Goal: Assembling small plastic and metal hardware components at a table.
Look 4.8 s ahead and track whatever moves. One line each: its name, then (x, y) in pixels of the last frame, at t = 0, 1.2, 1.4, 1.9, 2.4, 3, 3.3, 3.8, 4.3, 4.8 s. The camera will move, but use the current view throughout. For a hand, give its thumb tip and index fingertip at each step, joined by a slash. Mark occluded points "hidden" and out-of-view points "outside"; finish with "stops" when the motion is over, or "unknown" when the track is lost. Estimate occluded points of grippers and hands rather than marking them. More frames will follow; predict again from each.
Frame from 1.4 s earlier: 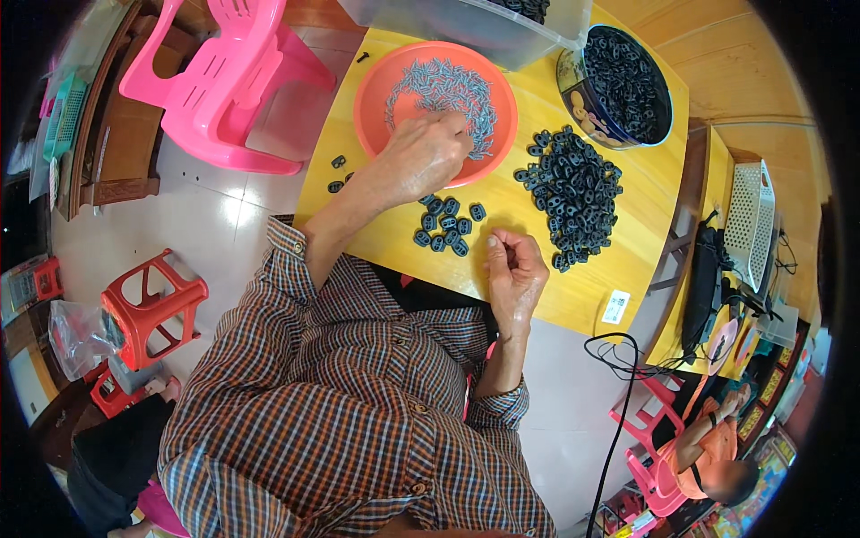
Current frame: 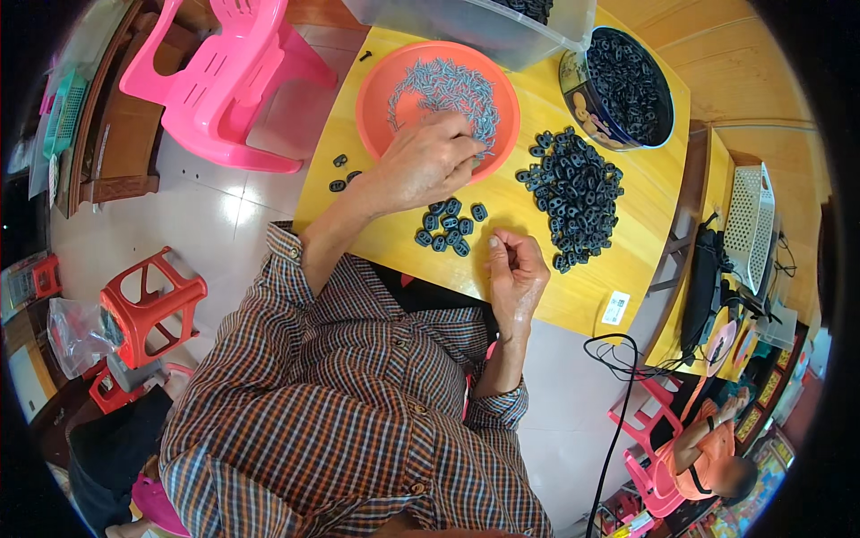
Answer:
small metal spring: hidden (482, 151) (496, 204) (498, 243) (503, 244) (503, 242) (504, 240) (502, 238) stops
left hand: (466, 160)/(477, 149) (479, 162)/(484, 165) (490, 204)/(495, 206) (493, 233)/(499, 224) (496, 237)/(498, 238) (494, 238)/(495, 243) (495, 236)/(495, 242) (494, 236)/(494, 240) stops
right hand: (496, 242)/(499, 238) (499, 243)/(500, 236) (504, 244)/(509, 235) (500, 251)/(503, 242) (504, 249)/(509, 249) (513, 248)/(519, 248) (535, 230)/(542, 225) (539, 217)/(546, 211) (533, 196)/(540, 189) (530, 192)/(536, 186)

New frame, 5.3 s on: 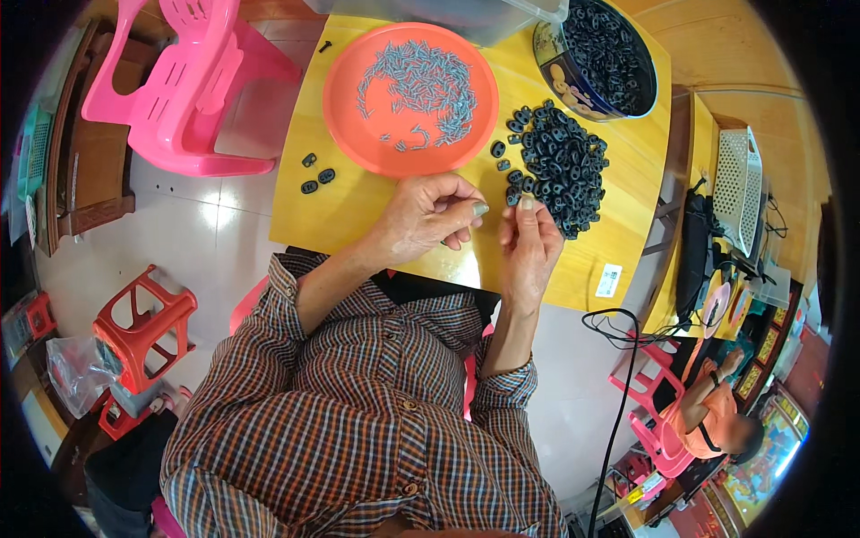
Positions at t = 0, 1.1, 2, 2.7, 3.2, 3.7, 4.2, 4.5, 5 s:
small black plastic insert: (527, 196) (492, 211) hidden (488, 215) stops
right hand: (531, 198)/(515, 209) (503, 213)/(491, 213) unknown

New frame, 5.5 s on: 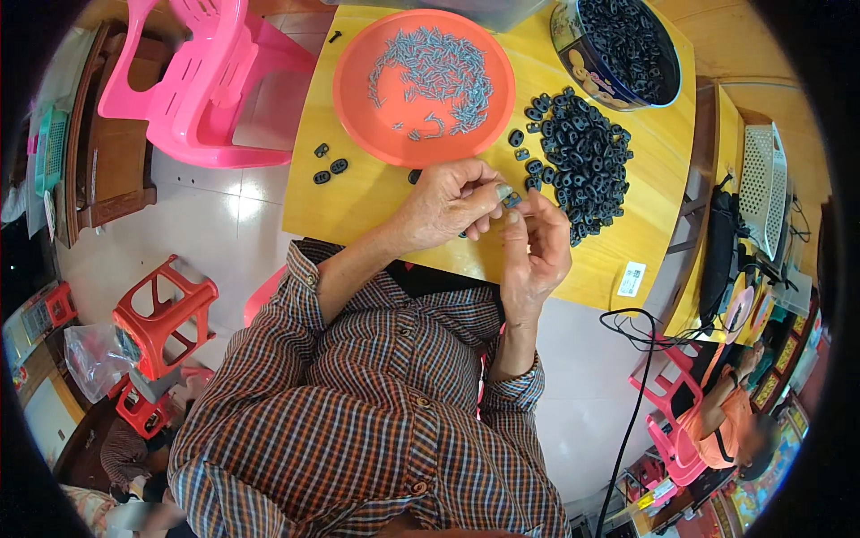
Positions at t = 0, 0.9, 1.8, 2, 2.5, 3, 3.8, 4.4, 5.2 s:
small black plastic insert: (512, 200) (516, 203) (516, 207) (520, 208) (537, 212) (555, 211) (554, 206) (551, 208) (537, 204)
black oval cord lock housing: (533, 184) (533, 184) (533, 184) (533, 184) (533, 184) (533, 190) (530, 194) (522, 199) (514, 184)
left hand: (501, 188)/(500, 192) (504, 194)/(501, 195) (504, 199)/(505, 204) (507, 200)/(510, 208) (513, 191)/(513, 196) (518, 192)/(529, 182) (519, 188)/(527, 183) (502, 198)/(528, 187) (500, 192)/(524, 173)
right hand: (521, 213)/(527, 203) (519, 210)/(516, 208) (520, 211)/(513, 219) (525, 212)/(517, 221) (543, 218)/(537, 224) (561, 216)/(553, 223) (559, 211)/(550, 207) (560, 215)/(549, 213) (543, 208)/(535, 209)

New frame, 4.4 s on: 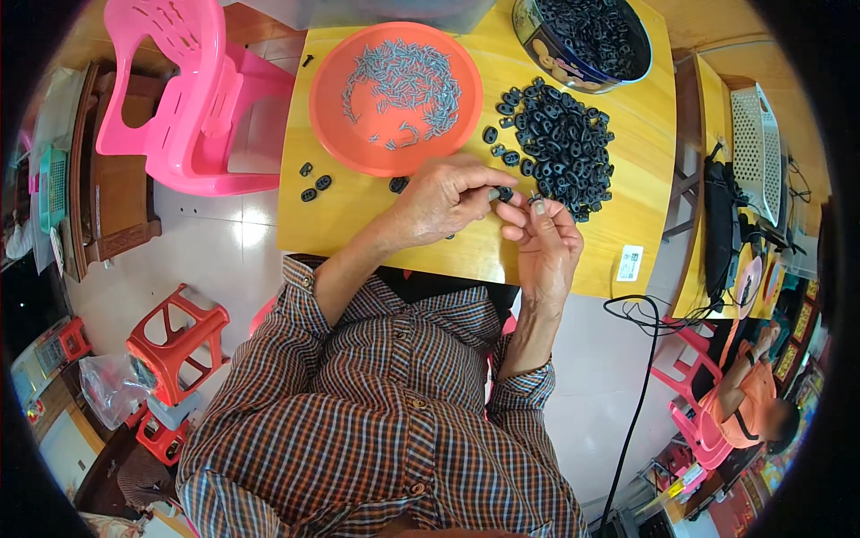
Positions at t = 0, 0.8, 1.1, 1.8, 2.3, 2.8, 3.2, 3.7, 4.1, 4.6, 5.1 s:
small black plastic insert: (535, 199) (522, 197) (523, 198) (516, 204) (514, 205) (512, 206) (510, 206) (508, 208) (507, 208) hidden hidden
black oval cord lock housing: (504, 194) (493, 179) (492, 184) (493, 184) (496, 188) (497, 193) (499, 197) (500, 200) stops
left hand: (485, 195)/(509, 181) (481, 189)/(502, 167) (480, 198)/(502, 173) (488, 186)/(499, 176) (486, 197)/(503, 179) (485, 200)/(505, 182) (487, 205)/(508, 188) stops
right hand: (545, 205)/(534, 205) (528, 201)/(521, 202) (528, 201)/(522, 205) (524, 209)/(518, 211) (521, 210)/(515, 215) (519, 211)/(513, 217) stops

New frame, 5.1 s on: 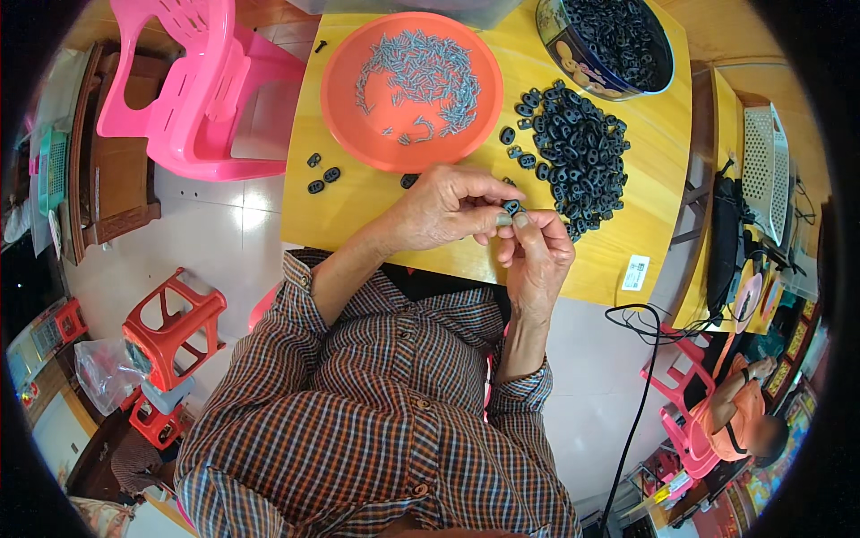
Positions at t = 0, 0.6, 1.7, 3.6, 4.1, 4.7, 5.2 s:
black oval cord lock housing: (512, 207) (505, 211) (500, 224) (491, 201) (491, 205) stops
left hand: (498, 212)/(517, 198) (495, 217)/(512, 202) (484, 227)/(506, 218) (484, 216)/(502, 189) (483, 219)/(503, 192) (485, 225)/(504, 201) (483, 224)/(502, 203)
right hand: (527, 217)/(522, 221) (519, 222)/(516, 225) (509, 231)/(504, 234) (518, 221)/(510, 226) (512, 219)/(506, 226) stops

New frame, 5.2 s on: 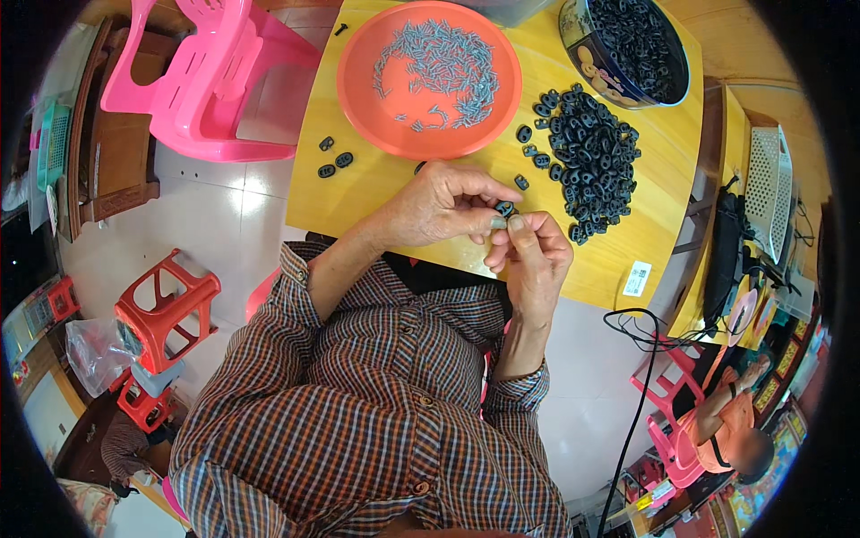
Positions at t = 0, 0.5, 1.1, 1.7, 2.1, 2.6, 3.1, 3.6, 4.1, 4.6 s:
left hand: (494, 220)/(515, 201) (493, 216)/(516, 199) (491, 216)/(515, 200) (489, 218)/(510, 203) (484, 221)/(508, 206) (486, 225)/(505, 215) (490, 219)/(510, 198) (486, 219)/(506, 200) (484, 223)/(499, 206) (488, 218)/(504, 197)

